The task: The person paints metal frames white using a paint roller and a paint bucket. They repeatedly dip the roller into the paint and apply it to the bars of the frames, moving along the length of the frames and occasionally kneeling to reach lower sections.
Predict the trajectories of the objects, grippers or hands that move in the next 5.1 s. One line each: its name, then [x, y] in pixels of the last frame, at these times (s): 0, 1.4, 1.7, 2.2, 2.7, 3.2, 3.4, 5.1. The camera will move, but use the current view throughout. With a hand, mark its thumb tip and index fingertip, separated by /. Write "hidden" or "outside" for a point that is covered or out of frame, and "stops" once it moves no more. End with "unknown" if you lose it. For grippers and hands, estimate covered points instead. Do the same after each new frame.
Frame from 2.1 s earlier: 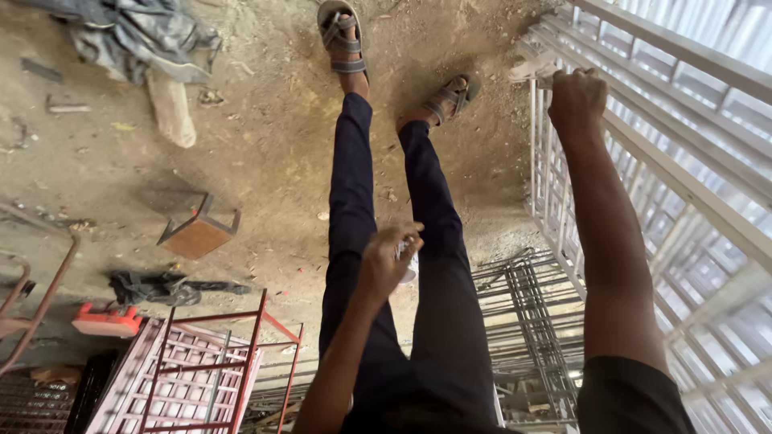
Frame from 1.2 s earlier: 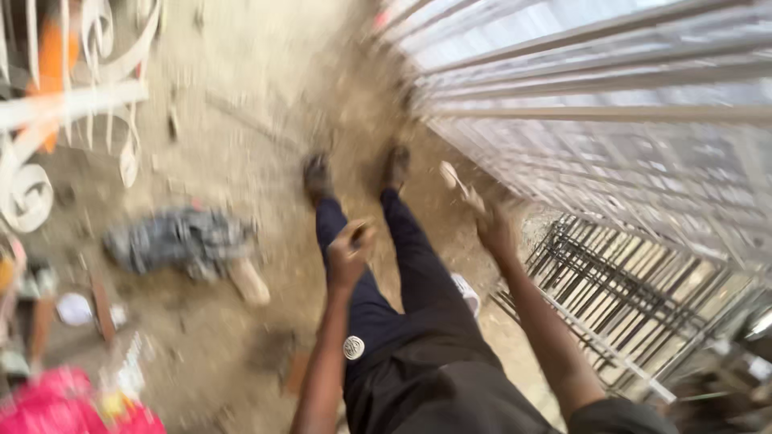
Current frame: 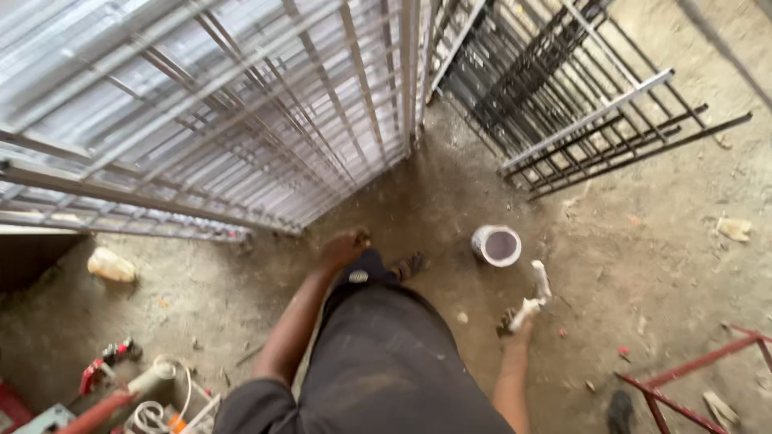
small white paint roller: [534, 299] [602, 54] outside outside outside outside outside hidden
left hand: [371, 242]/[366, 229] [472, 115]/[469, 108] [480, 118]/[476, 109] [475, 124]/[469, 119] [458, 147]/[456, 138] [440, 166]/[437, 161] [437, 172]/[435, 166] [477, 173]/[475, 168]
right hand: [539, 293]/[513, 296] [597, 61]/[602, 70] [566, 5]/[570, 15] outside outside outside outside unknown

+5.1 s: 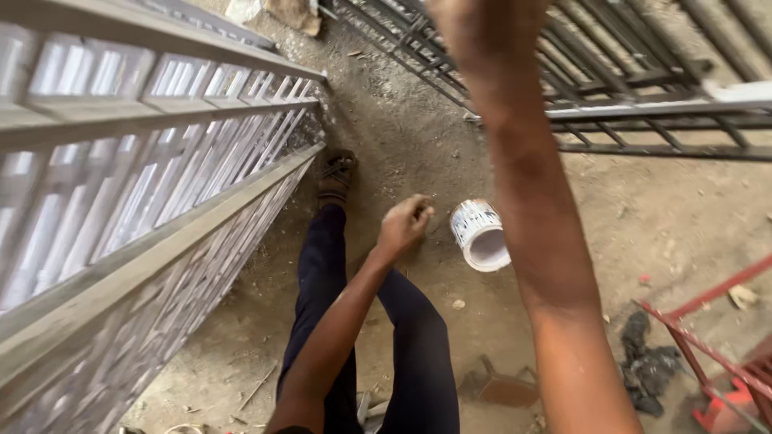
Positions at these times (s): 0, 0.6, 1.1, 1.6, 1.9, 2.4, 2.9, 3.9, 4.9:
small white paint roller: hidden outside outside outside outside [669, 98] [586, 226] [482, 240] [483, 264]
white paint bucket: [481, 235] [481, 235] [481, 235] [481, 235] [481, 235] [481, 235] [481, 235] [489, 247] [486, 251]
left hand: [435, 213]/[430, 197] [432, 221]/[435, 205] [447, 153]/[447, 139] [467, 145]/[464, 146] [467, 132]/[457, 134] [454, 150]/[453, 129] [440, 165]/[446, 134] [511, 239]/[518, 212] [508, 236]/[516, 227]

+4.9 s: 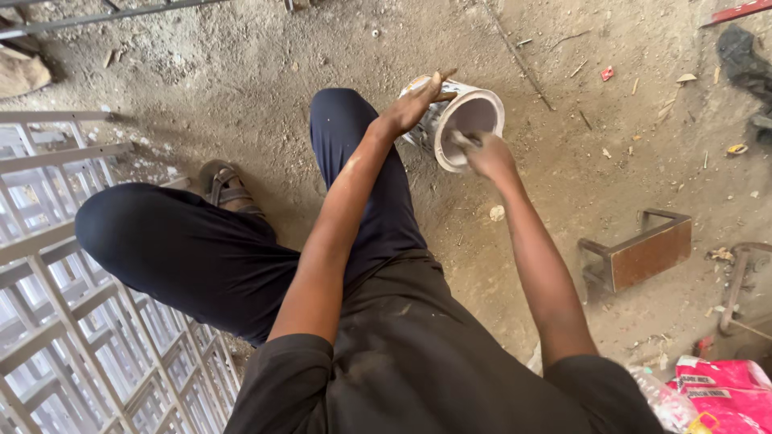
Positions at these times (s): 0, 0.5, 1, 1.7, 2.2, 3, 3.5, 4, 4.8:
small white paint roller: [466, 140] [479, 152] [487, 145] [515, 137] [493, 135] [527, 119] [523, 148] [522, 158] [520, 155]
white paint bucket: [456, 123] [450, 109] stops
left hand: [442, 71]/[456, 61] [430, 53]/[441, 44] [451, 63]/[451, 36] [457, 66]/[450, 30] [459, 65]/[451, 30] [461, 71]/[454, 34] [458, 70]/[452, 36] [458, 72]/[452, 39] [441, 64]/[451, 36]
right hand: [455, 141]/[459, 136] [494, 176]/[493, 174] [498, 172]/[494, 162] [522, 168]/[518, 163] [506, 161]/[497, 156] [530, 157]/[524, 152] [525, 186]/[521, 179] [522, 196]/[521, 192] [520, 190]/[519, 185]

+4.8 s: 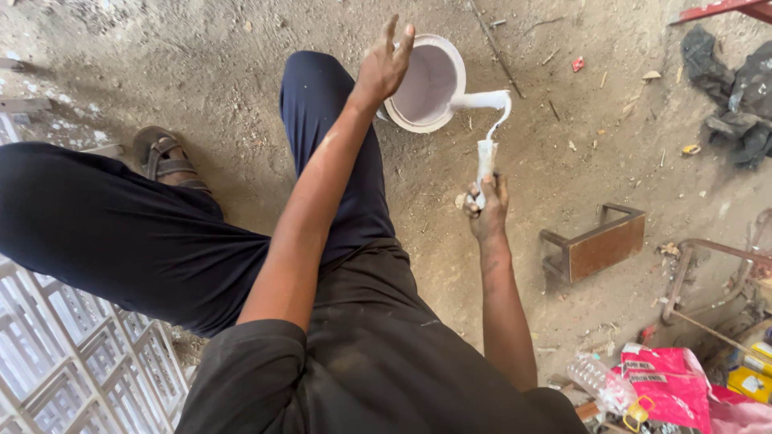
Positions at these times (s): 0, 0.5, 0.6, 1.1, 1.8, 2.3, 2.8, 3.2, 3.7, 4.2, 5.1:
small white paint roller: [487, 137] [468, 126] [458, 118] [512, 124] [489, 112] outside outside outside outside outside outside
white paint bucket: [423, 84] [418, 85] [422, 84] [434, 89] [403, 52] stops
left hand: [408, 32]/[419, 3] [407, 33]/[404, 9] [416, 37]/[410, 13] [435, 47]/[432, 18] outside [29, 9]/outside outside outside outside outside outside
right hand: [486, 175]/[486, 169] [472, 165]/[469, 155] [468, 151]/[465, 145] [511, 162]/[499, 152] [483, 154]/[463, 137] outside outside outside outside outside outside

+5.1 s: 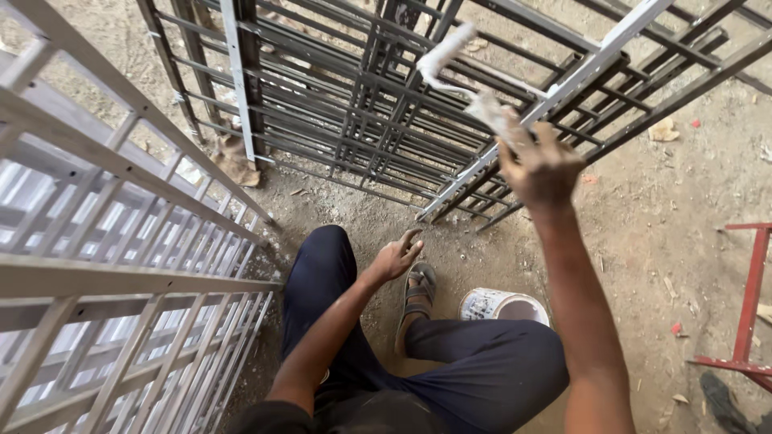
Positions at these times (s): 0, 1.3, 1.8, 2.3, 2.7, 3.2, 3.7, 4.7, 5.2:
small white paint roller: [473, 96] [470, 86] [451, 73] [452, 56] [454, 84] [473, 75] [471, 86] [459, 70] [461, 69]
left hand: [424, 241]/[423, 225] [382, 229]/[393, 232] [386, 233]/[395, 234] [393, 235]/[399, 234] [416, 255]/[415, 249] [420, 271]/[414, 261] [420, 287]/[416, 275] [411, 281]/[406, 274] [413, 284]/[408, 274]
right hand: [505, 138]/[512, 114] [454, 138]/[453, 124] [429, 113]/[433, 101] [440, 104]/[470, 81] [455, 130]/[476, 103] [460, 135]/[478, 102] [475, 147]/[485, 117] [493, 115]/[499, 90] [479, 122]/[492, 94]

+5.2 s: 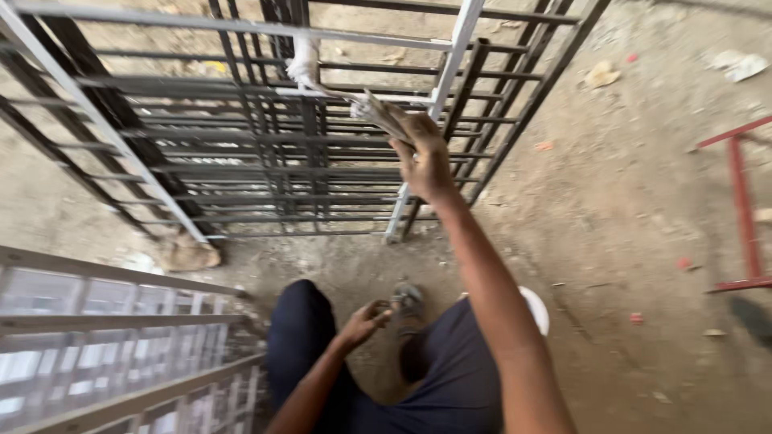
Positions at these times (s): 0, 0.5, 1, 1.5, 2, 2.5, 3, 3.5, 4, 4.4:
small white paint roller: [352, 99] [375, 98] [412, 98] [300, 97] [194, 92] [311, 89] [458, 121] [506, 144] [465, 163] [482, 146]
left hand: [396, 308]/[393, 299] [400, 308]/[396, 297] [399, 306]/[395, 296] [397, 305]/[390, 295] [397, 302]/[390, 289] [406, 309]/[400, 295] [413, 314]/[406, 297] stops
right hand: [390, 140]/[389, 112] [402, 151]/[395, 121] [431, 151]/[429, 117] [332, 145]/[324, 119] [209, 106]/[197, 80] [355, 119]/[350, 100] [493, 159]/[489, 137] [527, 197]/[524, 173] [516, 171]/[517, 173] [545, 156]/[531, 150]

